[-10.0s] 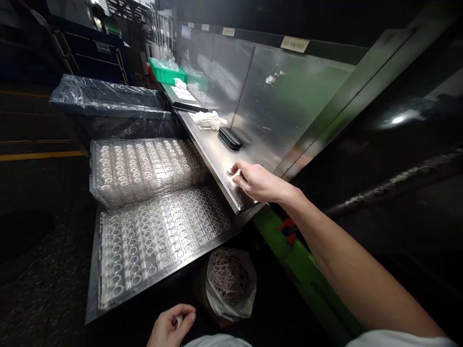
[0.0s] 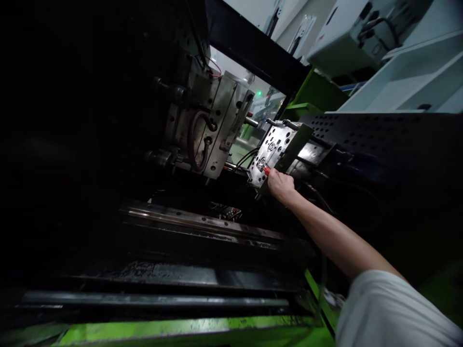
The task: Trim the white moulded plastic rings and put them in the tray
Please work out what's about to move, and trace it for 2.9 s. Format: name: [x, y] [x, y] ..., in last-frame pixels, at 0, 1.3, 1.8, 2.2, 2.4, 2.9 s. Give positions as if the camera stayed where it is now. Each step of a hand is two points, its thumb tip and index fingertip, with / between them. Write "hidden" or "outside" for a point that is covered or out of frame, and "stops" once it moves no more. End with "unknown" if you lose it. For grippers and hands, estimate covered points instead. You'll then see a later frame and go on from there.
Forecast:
red air blow gun: [268, 172] [294, 196] outside outside hidden hidden
right hand: [272, 178]/[271, 176] [283, 203]/[284, 200] outside outside unknown

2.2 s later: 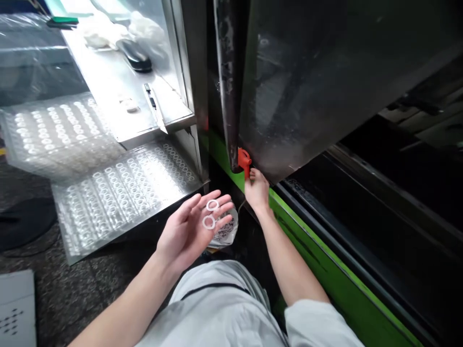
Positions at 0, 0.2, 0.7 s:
thin white ring: [212, 205] [220, 211] [235, 215]
thin white ring: [208, 223] [214, 229] [227, 231]
left hand: [201, 196]/[220, 193] [202, 193]/[229, 197] [229, 203]/[245, 203]
right hand: [250, 179]/[248, 172] [248, 212]/[241, 210] [241, 237]/[227, 237]

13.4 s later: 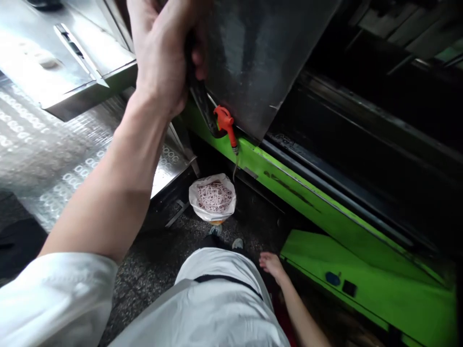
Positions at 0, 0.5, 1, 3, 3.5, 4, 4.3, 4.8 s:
sliding machine door with black handle: [257, 58] [228, 42] hidden outside outside stops
utility knife: [78, 53] [78, 53] [78, 53] [78, 53] [78, 53] [81, 54] [109, 58] [31, 133]
thick white moulded ring: hidden hidden hidden hidden hidden [9, 46] [53, 59] outside
left hand: outside/[190, 14] [243, 61]/[251, 59] unknown

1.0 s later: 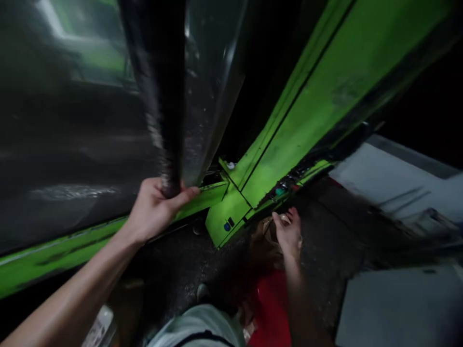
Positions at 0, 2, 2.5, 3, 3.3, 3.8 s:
sliding machine door with black handle: hidden [88, 79] outside stops

